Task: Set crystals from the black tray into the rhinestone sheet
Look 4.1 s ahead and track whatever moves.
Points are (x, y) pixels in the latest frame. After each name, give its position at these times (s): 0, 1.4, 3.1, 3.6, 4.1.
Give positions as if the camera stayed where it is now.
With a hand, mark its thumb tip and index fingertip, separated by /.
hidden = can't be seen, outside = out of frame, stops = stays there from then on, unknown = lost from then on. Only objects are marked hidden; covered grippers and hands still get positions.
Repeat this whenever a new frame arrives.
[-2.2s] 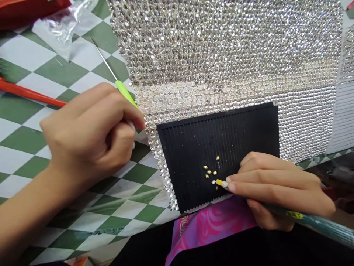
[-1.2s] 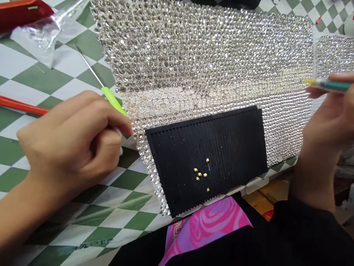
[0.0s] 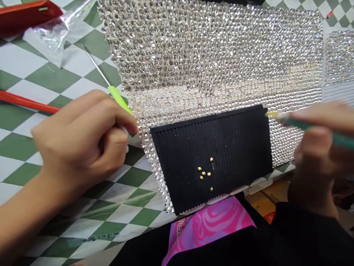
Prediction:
green wax picker pencil with yellow tip: hidden hidden (334, 84) (330, 86) (295, 179)

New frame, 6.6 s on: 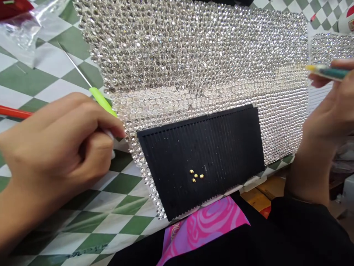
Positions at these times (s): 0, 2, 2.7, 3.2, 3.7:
green wax picker pencil with yellow tip: hidden (263, 216) (260, 218) (301, 126) (326, 69)

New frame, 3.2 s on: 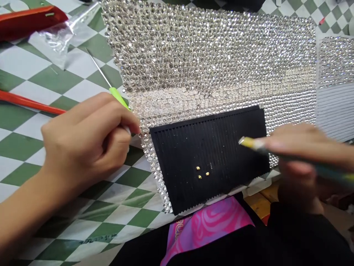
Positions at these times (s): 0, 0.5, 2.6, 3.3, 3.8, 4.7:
green wax picker pencil with yellow tip: (308, 127) (335, 71) (323, 98) (337, 78) (312, 133) (276, 197)

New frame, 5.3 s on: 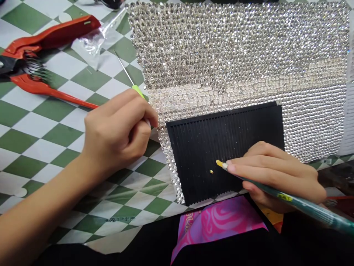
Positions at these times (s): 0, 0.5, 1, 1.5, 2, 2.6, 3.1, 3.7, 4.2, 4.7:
green wax picker pencil with yellow tip: (288, 198) (294, 188) (290, 194) (295, 193) outside outside (290, 211) (276, 208) (283, 205) outside
small gold-backed crystal: (217, 161) (227, 162) (224, 161) (225, 161) hidden hidden hidden hidden hidden hidden
right hand: (242, 179)/(232, 173) (256, 170)/(243, 164) (252, 175)/(239, 172) (256, 176)/(243, 170) outside outside/(340, 62) (249, 193)/(232, 190) (230, 190)/(220, 180) (240, 188)/(227, 181) outside

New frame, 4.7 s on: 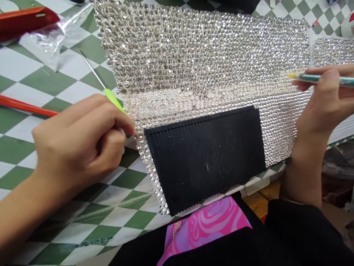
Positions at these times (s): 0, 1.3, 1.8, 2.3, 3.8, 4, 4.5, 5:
green wax picker pencil with yellow tip: (324, 80) (331, 94) (317, 99) (317, 97) (305, 126) (299, 134) hidden (323, 113)
crumpled white tissue: hidden hidden hidden hidden (274, 123) (272, 122) (268, 87) hidden
left hand: (113, 130)/(126, 134) (118, 124)/(132, 133) (119, 136)/(124, 150) (133, 140)/(144, 140) (257, 132)/(316, 124) (260, 134)/(296, 128) (246, 121)/(285, 115) (269, 150)/(283, 138)
right hand: (329, 71)/(324, 74) (299, 84)/(312, 68) (292, 89)/(309, 67) (304, 79)/(315, 53) (282, 120)/(258, 120) (271, 141)/(258, 121) unknown

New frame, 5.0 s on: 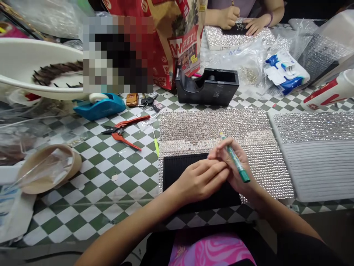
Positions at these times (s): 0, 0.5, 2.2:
green wax picker pencil with yellow tip: (235, 159) (248, 166) (303, 171)
left hand: (223, 179)/(229, 172) (220, 178)/(225, 174) (138, 137)/(141, 142)
right hand: (221, 150)/(219, 149) (229, 149)/(235, 170) (291, 154)/(292, 137)

